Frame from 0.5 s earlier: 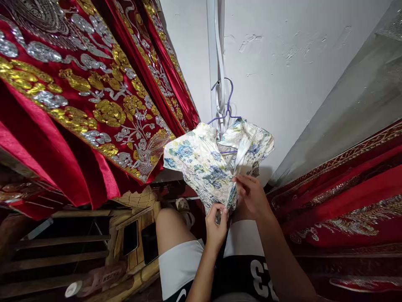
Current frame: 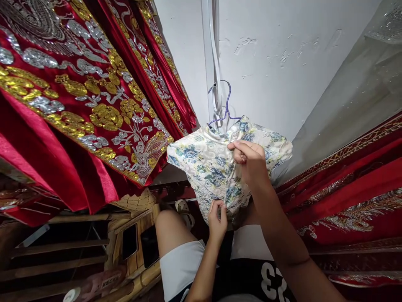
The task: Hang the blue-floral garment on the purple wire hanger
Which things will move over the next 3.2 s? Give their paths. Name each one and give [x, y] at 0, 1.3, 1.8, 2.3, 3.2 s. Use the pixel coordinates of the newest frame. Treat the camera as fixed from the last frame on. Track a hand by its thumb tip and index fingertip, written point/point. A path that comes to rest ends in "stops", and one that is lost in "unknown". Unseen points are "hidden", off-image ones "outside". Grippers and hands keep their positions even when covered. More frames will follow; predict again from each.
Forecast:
white blue-floral garment: [223, 164] [223, 161] [241, 201] [231, 207] [225, 185]
purple wire hanger: [225, 120] [225, 120] [225, 120] [225, 120] [241, 131]
right hand: [234, 139]/[230, 146] [237, 183]/[238, 192] [261, 194]/[266, 206] [224, 188]/[227, 185] [261, 161]/[260, 164]

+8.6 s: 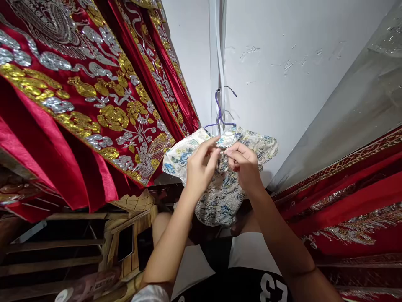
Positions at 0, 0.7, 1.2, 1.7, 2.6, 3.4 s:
white blue-floral garment: [221, 178] [221, 170] [235, 197] [223, 239] [224, 195] [228, 177]
purple wire hanger: [219, 124] [219, 124] [219, 124] [219, 124] [236, 137] [225, 126]
left hand: [219, 152]/[221, 147] [170, 176]/[171, 172] [214, 194]/[216, 200] [222, 207]/[231, 220] [188, 179]/[189, 183] [190, 145]/[193, 143]
right hand: [227, 151]/[230, 157] [229, 192]/[235, 202] [241, 202]/[237, 208] [222, 234]/[225, 230] [259, 164]/[249, 161] [266, 146]/[262, 136]

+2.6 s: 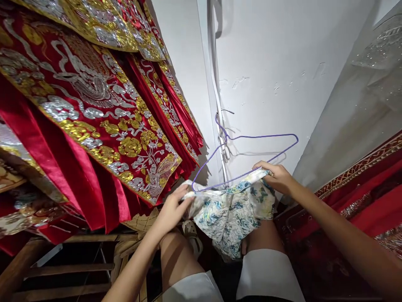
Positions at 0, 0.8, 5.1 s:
white blue-floral garment: [231, 211] [234, 192] [214, 192]
purple wire hanger: [236, 154] [226, 144] [229, 141]
left hand: [195, 196]/[196, 200] [195, 163]/[198, 160] unknown
right hand: [264, 177]/[253, 174] [269, 158]/[264, 149] [232, 210]/[237, 221]

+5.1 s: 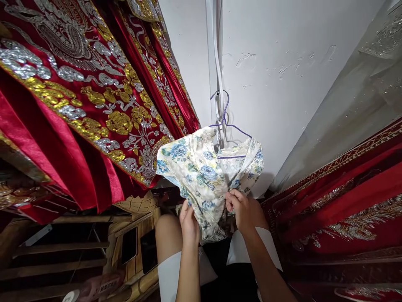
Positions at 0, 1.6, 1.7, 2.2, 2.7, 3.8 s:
white blue-floral garment: [209, 176] [227, 174] [223, 173] [226, 178] [238, 210] [232, 188]
purple wire hanger: [226, 134] [226, 134] [226, 134] [226, 134] [226, 134] [239, 138]
right hand: [226, 193]/[229, 203] [229, 143]/[228, 154] [226, 154]/[228, 163] [241, 188]/[243, 201] unknown

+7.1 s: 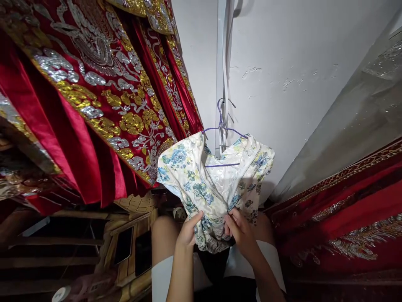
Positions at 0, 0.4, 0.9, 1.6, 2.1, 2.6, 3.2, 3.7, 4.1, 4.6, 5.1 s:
white blue-floral garment: [215, 186] [213, 184] [221, 178] [218, 175] [221, 175] [214, 176] [218, 176] [221, 176] [214, 171] [226, 185] [238, 193]
left hand: [208, 208]/[213, 202] [200, 204]/[194, 200] [225, 215]/[227, 217] [222, 218]/[226, 221] [225, 216]/[227, 222] [228, 227]/[230, 235] [224, 208]/[228, 208] [224, 147]/[227, 150] [175, 130]/[180, 132] [183, 188]/[187, 182] [228, 207]/[233, 216]
right hand: [224, 215]/[226, 225] [231, 213]/[235, 224] [223, 214]/[221, 224] [220, 211]/[226, 214] [225, 212]/[226, 217] [236, 173]/[236, 177] [239, 154]/[238, 160] [228, 157]/[224, 163] [217, 191]/[221, 198] [235, 211]/[238, 222] [244, 206]/[229, 210]

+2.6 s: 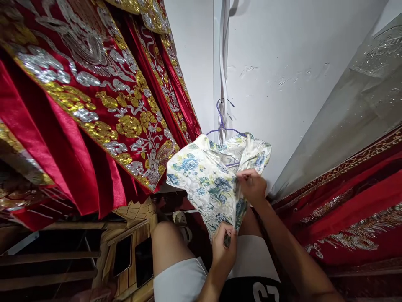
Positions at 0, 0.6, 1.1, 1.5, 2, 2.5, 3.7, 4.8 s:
white blue-floral garment: [217, 178] [223, 178] [225, 178] [217, 173] [229, 187] [242, 194] [221, 204] [228, 177]
purple wire hanger: [222, 132] [222, 132] [222, 132] [222, 132] [222, 132] [222, 132] [222, 132] [231, 131]
left hand: [234, 230]/[236, 238] [229, 211]/[233, 210] [227, 149]/[230, 151] [176, 133]/[181, 135] [184, 192]/[188, 185] [234, 209]/[240, 219] [192, 212]/[187, 216] [193, 148]/[196, 151]
right hand: [239, 174]/[239, 177] [242, 155]/[241, 161] [231, 159]/[227, 164] [221, 194]/[225, 201] [240, 213]/[244, 224] [249, 207]/[234, 212] [239, 158]/[235, 159] [265, 144]/[267, 141]

